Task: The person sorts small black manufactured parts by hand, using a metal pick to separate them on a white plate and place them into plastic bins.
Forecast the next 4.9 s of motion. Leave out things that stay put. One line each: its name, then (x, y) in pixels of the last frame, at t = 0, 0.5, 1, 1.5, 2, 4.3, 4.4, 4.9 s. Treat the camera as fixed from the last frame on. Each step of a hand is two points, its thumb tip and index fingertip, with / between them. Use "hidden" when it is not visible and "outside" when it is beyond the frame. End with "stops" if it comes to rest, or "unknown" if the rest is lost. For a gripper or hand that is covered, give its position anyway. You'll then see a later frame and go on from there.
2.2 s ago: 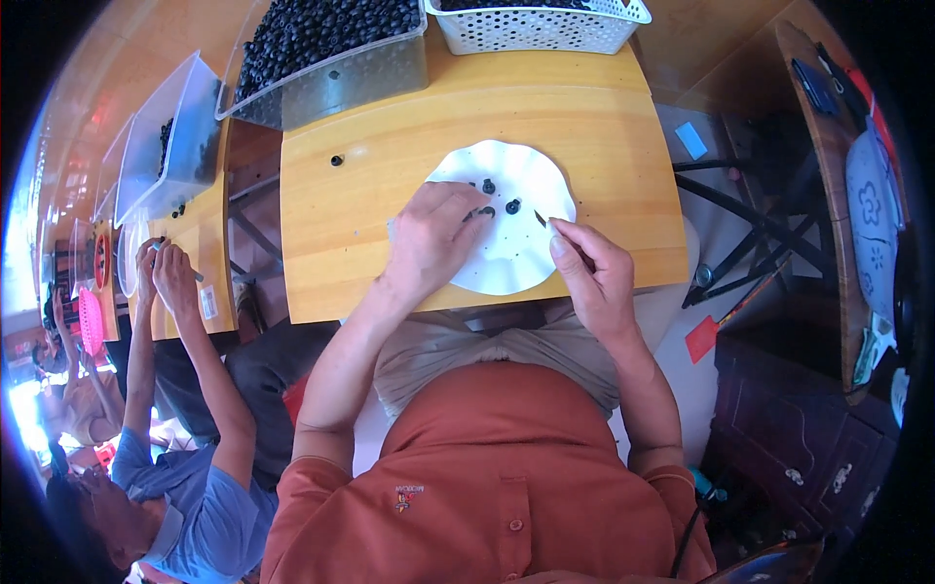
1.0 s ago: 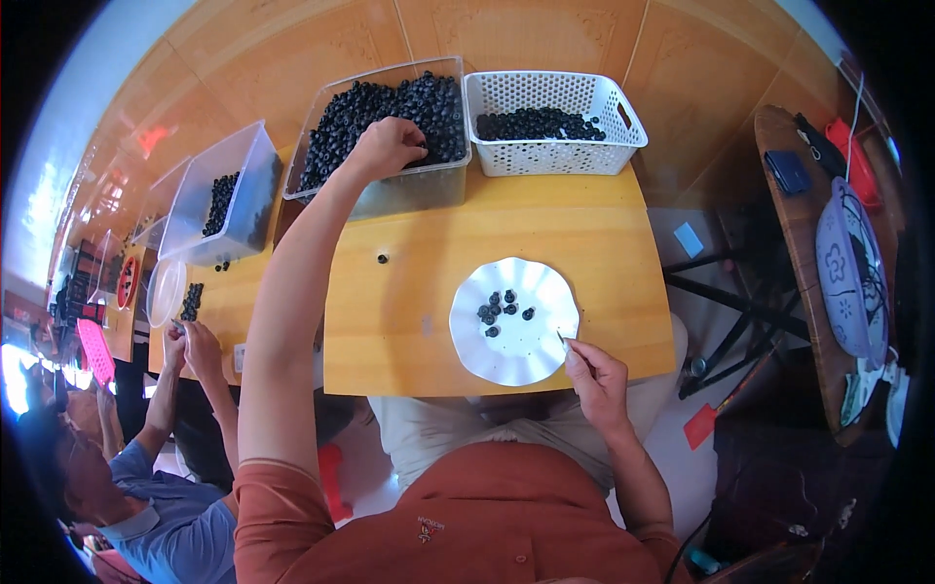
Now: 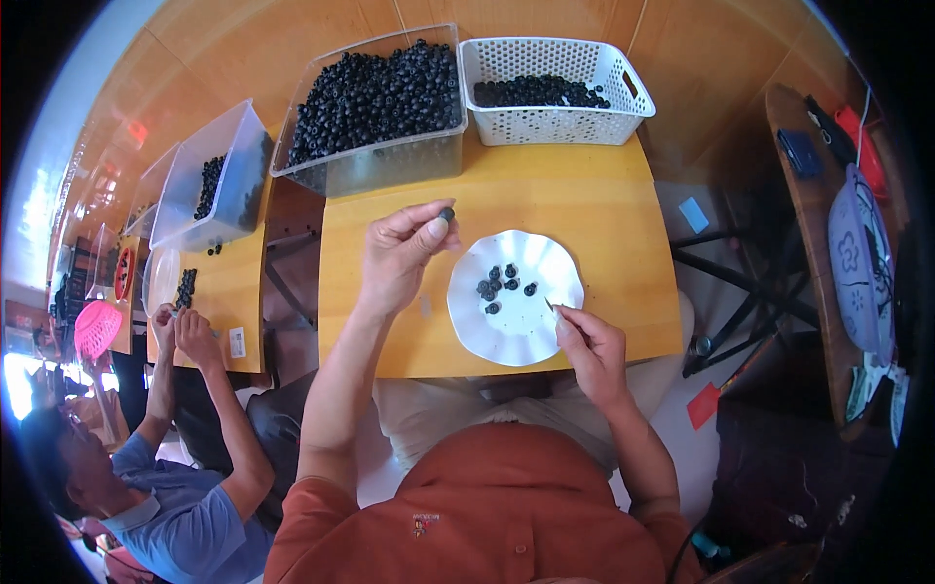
small metal pick knife with white handle: (557, 312) (531, 306) (512, 313) (508, 317) (509, 316) (508, 334) (512, 333) (518, 334)
small black round part: (447, 215) (473, 277) (489, 303) (486, 311) (484, 320) (494, 326) stops
left hand: (438, 226)/(446, 204) (460, 287)/(464, 262) (471, 305)/(484, 288) (469, 310)/(477, 294) (466, 323)/(475, 315) (472, 324)/(483, 324) (473, 326)/(485, 326) (481, 320)/(483, 315)
right hand: (559, 327)/(553, 312) (536, 318)/(529, 300) (515, 326)/(515, 302) (510, 331)/(512, 307) (516, 328)/(517, 304) (491, 343)/(521, 339) (491, 345)/(518, 339) (501, 343)/(516, 333)

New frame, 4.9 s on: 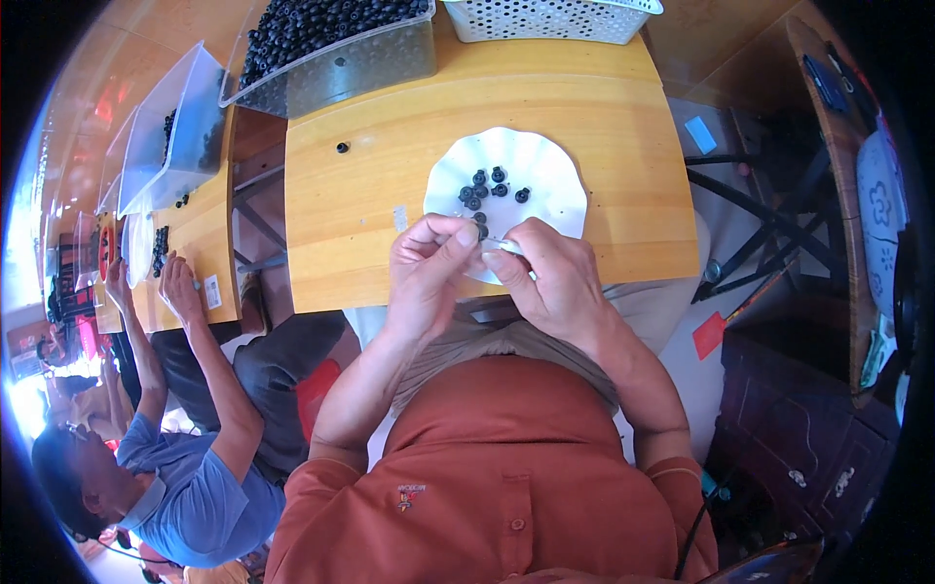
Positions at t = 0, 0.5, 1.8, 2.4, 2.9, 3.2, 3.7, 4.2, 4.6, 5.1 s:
small metal pick knife with white handle: (510, 248) (552, 232) (578, 255) (569, 254) (537, 208) (508, 215) (499, 225) (500, 227) (495, 234) (499, 244)
small black round part: (481, 232) (475, 205) (493, 212) stops
small black round part: hidden hidden (366, 14) (383, 72) (454, 174) (469, 200) (474, 215) (475, 220) (468, 228) (460, 233)
left hand: (464, 232)/(465, 227) (486, 205)/(481, 193) (366, 25)/(368, 14) (387, 82)/(381, 58) (451, 186)/(450, 162) (465, 207)/(459, 194) (470, 224)/(459, 211) (468, 231)/(457, 216) (461, 239)/(453, 224) (455, 245)/(438, 234)
right hand: (489, 260)/(507, 247) (546, 246)/(547, 216) (566, 259)/(564, 235) (554, 257)/(553, 233) (535, 223)/(534, 199) (510, 231)/(513, 200) (502, 241)/(506, 210) (503, 243)/(505, 211) (499, 249)/(498, 216) (510, 255)/(504, 223)

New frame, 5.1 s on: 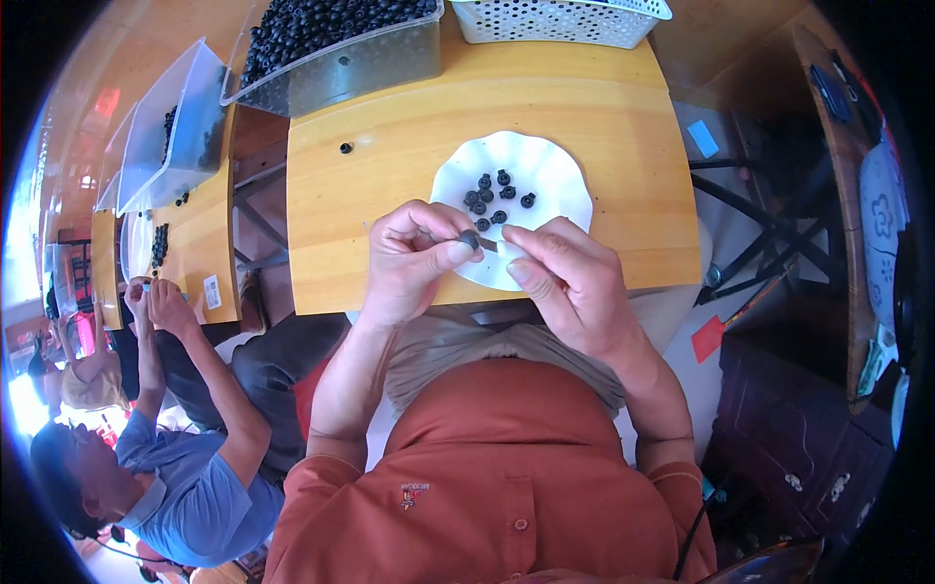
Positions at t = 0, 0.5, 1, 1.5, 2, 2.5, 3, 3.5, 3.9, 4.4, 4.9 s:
small metal pick knife with white handle: (507, 251) (501, 258) (500, 262) (493, 265) (519, 239) (556, 231) (576, 234) (577, 247) (572, 247) (564, 244) (547, 223)
small black round part: (467, 239) (469, 248) (474, 252) (467, 259) (468, 260) (469, 221) stops
small black round part: hidden hidden hidden hidden hidden hidden hidden hidden hidden (373, 3) (433, 142)
left hand: (462, 252)/(445, 240) (465, 260)/(446, 248) (470, 264)/(437, 256) (466, 271)/(420, 273) (464, 271)/(429, 266) (462, 233)/(456, 218) (416, 146)/(408, 133) (391, 17)/outside (404, 14)/(397, 4) (378, 13)/outside (417, 146)/(436, 136)
right hand: (518, 262)/(512, 230) (509, 270)/(506, 236) (504, 282)/(503, 249) (501, 281)/(501, 251) (525, 256)/(518, 230) (559, 245)/(554, 226) (578, 248)/(571, 234) (580, 262)/(574, 248) (574, 261)/(567, 246) (568, 256)/(561, 242) (551, 237)/(542, 221)

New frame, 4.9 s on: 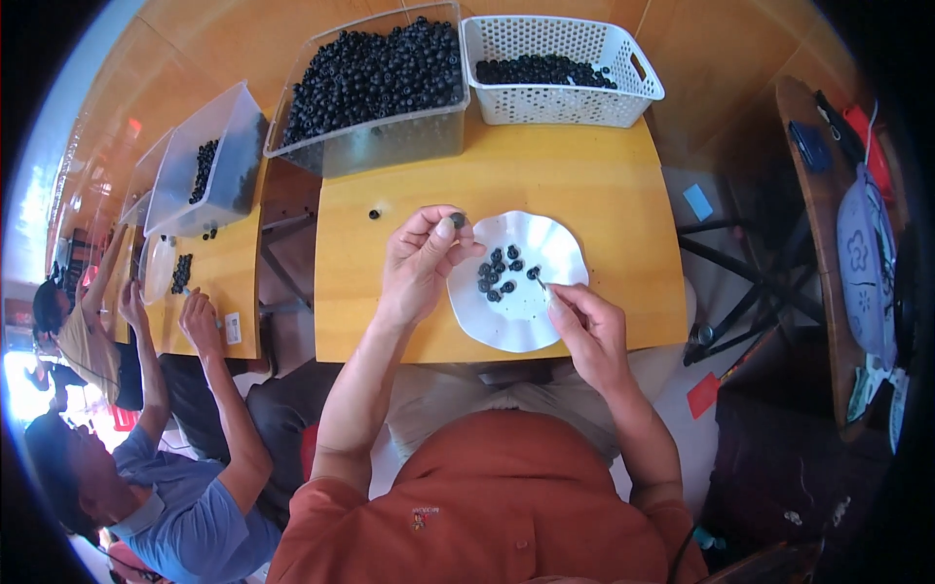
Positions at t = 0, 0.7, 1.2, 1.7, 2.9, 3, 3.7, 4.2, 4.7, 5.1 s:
small metal pick knife with white handle: (549, 293) (513, 287) (500, 293) (499, 297) (553, 275) (556, 276) (584, 287) (588, 299) (590, 299) (581, 297)
small black round part: (457, 220) (467, 266) (477, 281) (477, 287) (465, 291) (472, 290) stops
left hand: (443, 223)/(459, 215) (451, 267)/(464, 253) (460, 282)/(472, 266) (460, 288)/(467, 277) (450, 294)/(455, 280) (460, 294)/(462, 278) (437, 200)/(430, 183) (430, 101)/(426, 82) (431, 91)/(427, 81) (407, 121)/(409, 106)
right hand: (552, 306)/(545, 292) (514, 300)/(512, 280) (501, 305)/(506, 282) (501, 310)/(504, 288) (553, 287)/(554, 274) (557, 288)/(558, 275) (582, 299)/(582, 287) (589, 313)/(587, 299) (592, 311)/(588, 299) (580, 309)/(576, 296)

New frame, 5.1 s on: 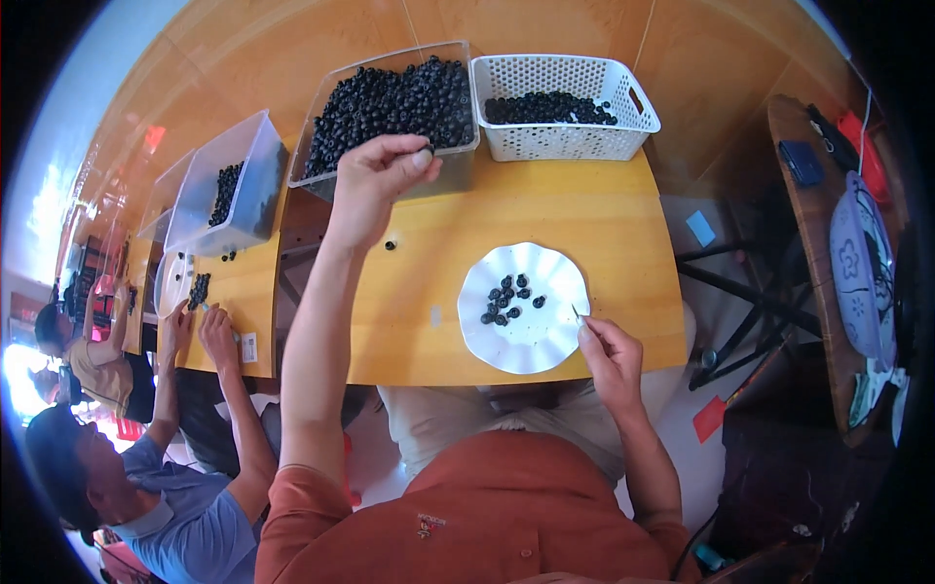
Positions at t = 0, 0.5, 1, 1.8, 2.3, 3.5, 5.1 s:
small metal pick knife with white handle: (581, 321) (526, 311) (510, 318) (522, 304) (525, 313) (562, 316) (580, 332)
small black round part: (428, 149) (468, 279) (483, 307) (473, 340) (471, 328) (498, 283) (497, 276)
left hand: (419, 158)/(421, 145) (458, 283)/(459, 269) (471, 309)/(473, 294) (463, 338)/(460, 328) (461, 332)/(456, 322) (487, 293)/(487, 282) (424, 121)/(430, 115)
right hand: (581, 333)/(577, 321) (530, 325)/(529, 306) (511, 331)/(515, 310) (528, 319)/(529, 300) (529, 325)/(526, 307) (550, 325)/(547, 311) (570, 344)/(565, 330)

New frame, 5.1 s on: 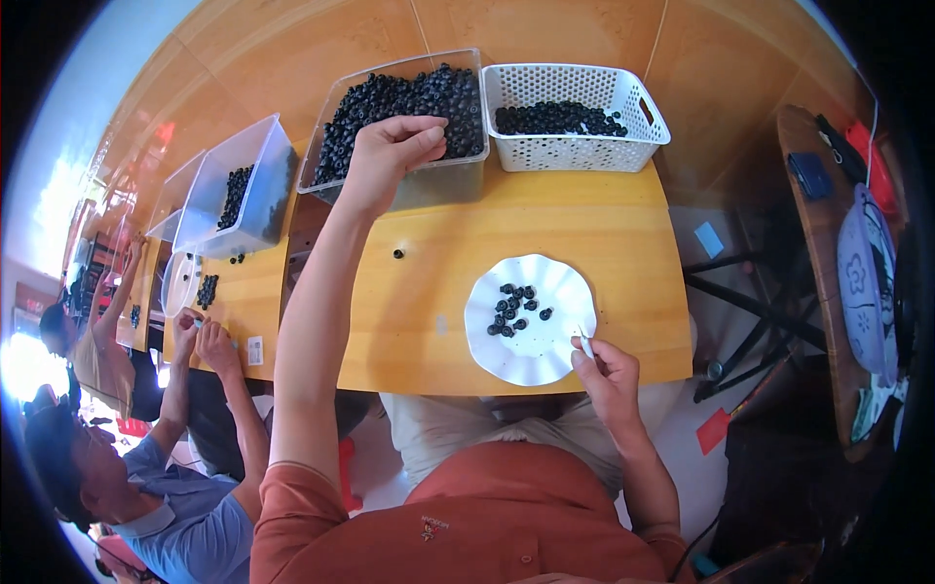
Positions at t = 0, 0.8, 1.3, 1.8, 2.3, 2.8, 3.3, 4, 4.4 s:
small metal pick knife with white handle: (586, 345) (571, 341) (560, 337) (541, 335) (524, 328) (524, 344) (524, 353) (557, 342) (576, 345)
small black round part: (443, 128) (475, 271) (480, 297) (491, 315) (503, 330) (508, 343) (507, 346) (495, 306) (497, 296)
left hand: (434, 131)/(440, 125) (467, 275)/(473, 259) (470, 304)/(474, 281) (483, 324)/(484, 305) (492, 332)/(497, 317) (492, 341)/(500, 335) (489, 343)/(497, 342) (493, 312)/(488, 303) (463, 253)/(458, 245)
right hand: (575, 357)/(571, 343) (560, 350)/(557, 339) (549, 349)/(547, 336) (536, 350)/(538, 326) (528, 338)/(525, 315) (508, 356)/(527, 344) (502, 362)/(540, 361) (534, 349)/(549, 340) (564, 352)/(570, 332)

